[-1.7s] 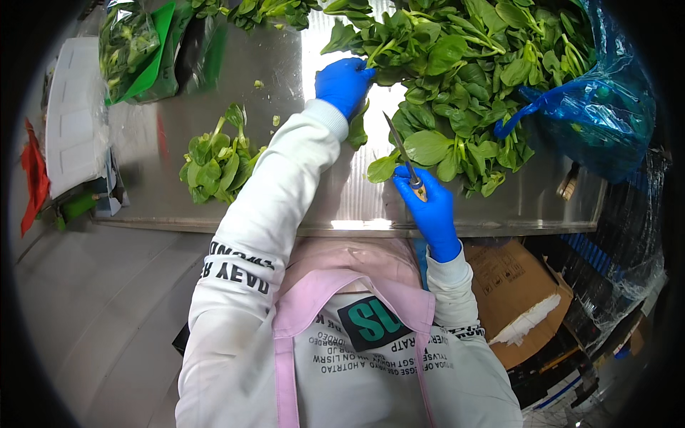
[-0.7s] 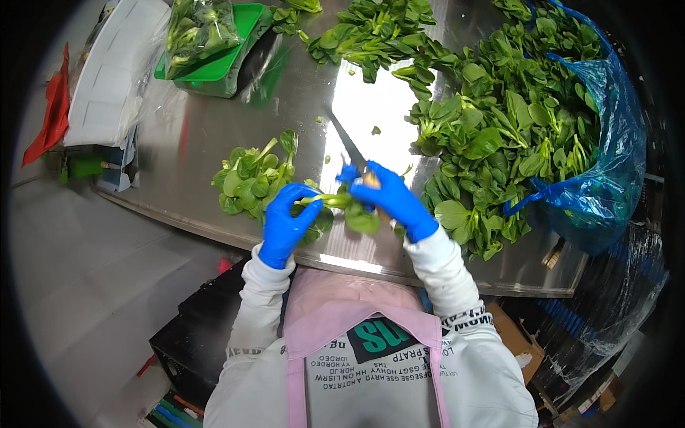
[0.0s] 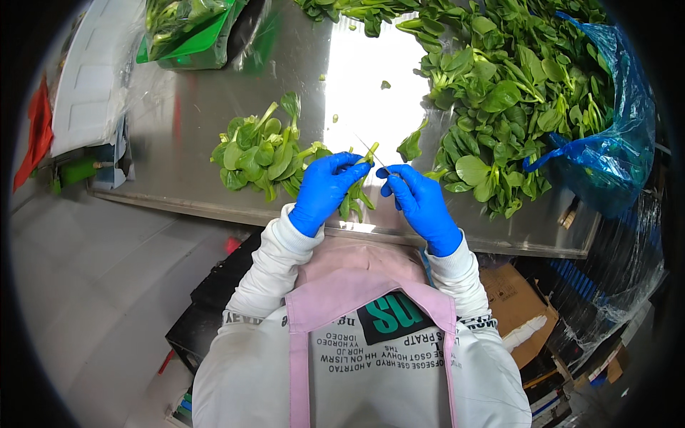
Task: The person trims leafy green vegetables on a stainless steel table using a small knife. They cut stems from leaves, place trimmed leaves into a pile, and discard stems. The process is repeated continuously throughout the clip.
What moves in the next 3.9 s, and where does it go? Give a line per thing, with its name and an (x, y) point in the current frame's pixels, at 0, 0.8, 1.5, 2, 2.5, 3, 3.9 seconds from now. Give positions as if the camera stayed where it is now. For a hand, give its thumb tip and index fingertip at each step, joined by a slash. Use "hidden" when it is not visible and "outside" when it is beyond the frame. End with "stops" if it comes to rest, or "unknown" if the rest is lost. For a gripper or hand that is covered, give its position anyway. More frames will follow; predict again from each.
small knife with wooden handle: (380, 164) (403, 143) (487, 188) (502, 190) (425, 182) (433, 161) (469, 172)
broad-leaved bok choy: (473, 172) (473, 172) (473, 172) (435, 186) (402, 214) (395, 210) hidden
left hand: (363, 168)/(366, 161) (348, 149)/(364, 145) (462, 144)/(459, 129) (452, 182)/(445, 166) (416, 207)/(416, 194) (409, 195)/(407, 170) (370, 53)/(357, 39)
right hand: (392, 176)/(384, 171) (403, 166)/(395, 167) (478, 196)/(470, 188) (494, 199)/(487, 189) (436, 204)/(436, 192) (417, 188)/(422, 171) (458, 174)/(454, 166)

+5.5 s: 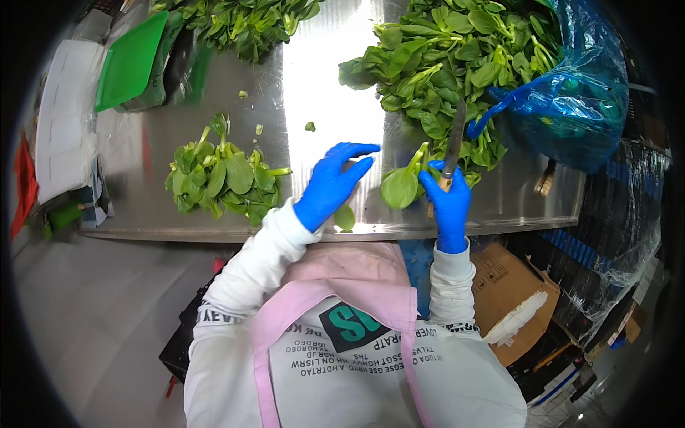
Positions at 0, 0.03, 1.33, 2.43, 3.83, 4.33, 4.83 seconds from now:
small knife with wooden handle: (451, 158) (446, 159) (377, 166) (418, 182) (392, 157) (361, 154) (362, 59)
round-leaved bok choy: (404, 182) (400, 187) (267, 98) hidden hidden hidden hidden
small bok choy sprig: hidden hidden hidden (391, 160) (359, 172) (308, 175) (255, 67)
left hand: (363, 167)/(366, 151) (372, 166)/(376, 151) (239, 80)/(252, 69) (392, 167)/(386, 153) (346, 166)/(341, 157) (309, 154)/(310, 147) (231, 56)/(247, 49)
right hand: (423, 174)/(433, 165) (417, 177)/(427, 168) (384, 178)/(379, 180) (397, 178)/(409, 172) (398, 170)/(391, 179) (359, 163)/(373, 139) (368, 72)/(378, 65)

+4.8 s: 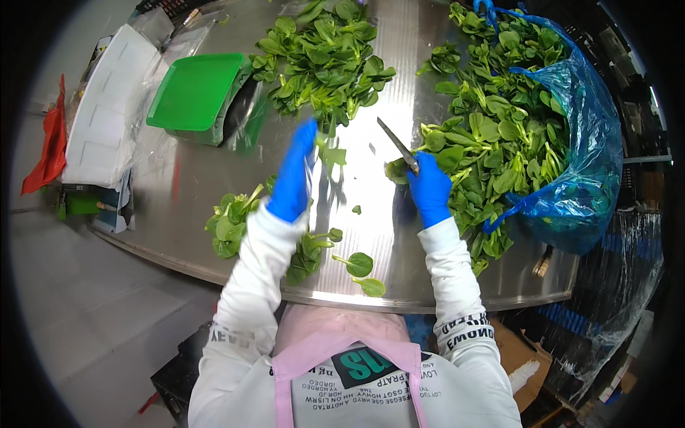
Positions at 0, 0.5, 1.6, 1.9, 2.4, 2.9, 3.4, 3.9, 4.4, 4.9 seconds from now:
small knife with wooden handle: (407, 156) (446, 218) (504, 267) stops
large bok choy head: (409, 167) (398, 235) (409, 238) (430, 243) (385, 240) (357, 218) (353, 226) (329, 215) (326, 227) (343, 232)
large outer bok choy leaves: hidden hidden hidden hidden (438, 264) (380, 237) (378, 226) (360, 236) (352, 233) (385, 253)
left hand: (312, 138)/(319, 130) (383, 207)/(399, 207) (393, 242)/(406, 242) (399, 241)/(408, 237) (370, 250)/(380, 242) (344, 240)/(372, 241) (352, 244)/(348, 228) (322, 231)/(342, 227) (340, 241)/(340, 235) (348, 243)/(352, 236)
right hand: (410, 168)/(418, 162) (425, 232)/(427, 225) (465, 267)/(478, 251) (424, 257)/(434, 244) (400, 261)/(404, 252) (383, 242)/(374, 245) (369, 239)/(375, 230) (371, 242)/(359, 244) (358, 247)/(359, 245) (371, 250)/(369, 248)

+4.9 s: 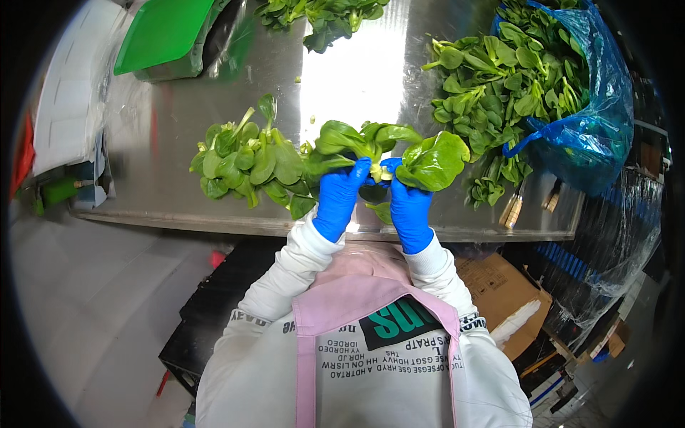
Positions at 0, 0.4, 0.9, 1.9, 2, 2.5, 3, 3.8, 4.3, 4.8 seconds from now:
large bok choy head: (359, 149) (360, 159) (389, 170) hidden hidden hidden hidden hidden hidden hidden
large outer bok choy leaves: (435, 162) (448, 163) (468, 174) (402, 154) stops
small bok choy: hidden hidden hidden (491, 187) (491, 187) (434, 203) (403, 206) (418, 148) (420, 145) (420, 152)
left hand: (364, 162)/(365, 154) (351, 168)/(366, 156) (380, 183)/(379, 159) (367, 38)/(382, 36) (391, 83)/(400, 80) (440, 188)/(441, 175) (420, 190)/(423, 188) (420, 186)/(418, 179) (421, 177)/(420, 179) (417, 183)/(414, 186)
right hand: (393, 168)/(389, 166) (395, 181)/(400, 164) (403, 188)/(415, 162) (473, 183)/(490, 180) (498, 192)/(515, 194) (451, 196)/(450, 183) (440, 188)/(436, 178) (443, 175)/(431, 172) (429, 179)/(422, 180) (422, 182)/(423, 178)

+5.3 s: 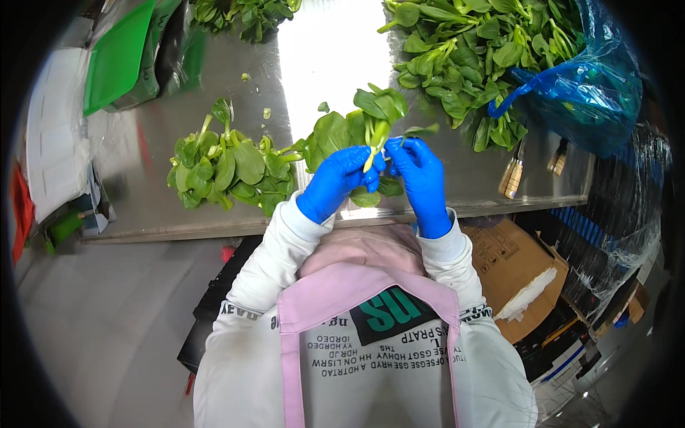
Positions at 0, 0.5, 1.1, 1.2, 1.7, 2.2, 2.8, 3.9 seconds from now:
leafy bok choy: hidden hidden hidden (439, 72) (395, 142) (354, 134) (353, 136) hidden
left hand: (363, 151)/(379, 162) (374, 151)/(380, 170) (318, 55)/(333, 47) (333, 85)/(347, 78) (378, 165)/(389, 162) (365, 159)/(367, 153) (372, 159)/(371, 160) (337, 98)/(353, 91)
right hand: (386, 152)/(387, 147) (382, 154)/(385, 151) (439, 74)/(424, 56) (438, 67)/(423, 51) (407, 124)/(393, 125) (377, 175)/(381, 154) (383, 165)/(382, 152) (455, 104)/(465, 88)

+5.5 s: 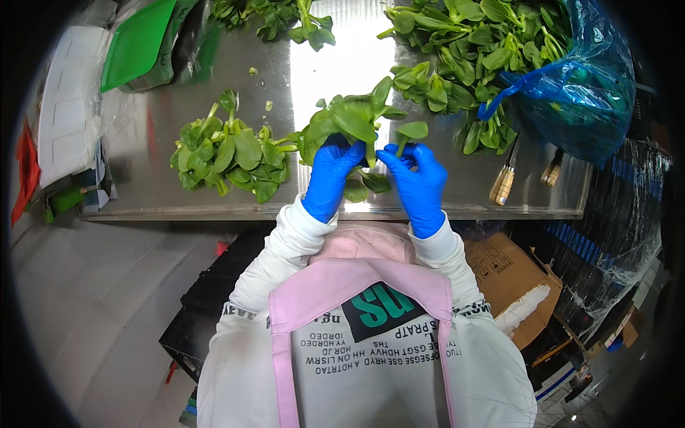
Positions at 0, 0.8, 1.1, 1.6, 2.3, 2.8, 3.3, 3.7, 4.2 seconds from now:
leafy bok choy: (358, 120) (312, 28) stops
small bok choy: (442, 93) (442, 93) (440, 96) (396, 170) (369, 120) (361, 113) (371, 124) (351, 125) (339, 122)
left hand: (364, 147)/(363, 130) (257, 31)/(278, 19) (320, 104)/(335, 98) (391, 165)/(388, 148) (364, 127)/(367, 136) (345, 126)/(363, 120) (358, 150)/(367, 142) (362, 143)/(365, 136) (352, 145)/(352, 133)
right hand: (380, 156)/(390, 145) (392, 133)/(411, 106) (448, 106)/(455, 89) (411, 160)/(395, 149) (382, 147)/(386, 141) (384, 149)/(366, 148) (382, 144)/(371, 147) (377, 145)/(371, 144) (359, 154)/(378, 127)

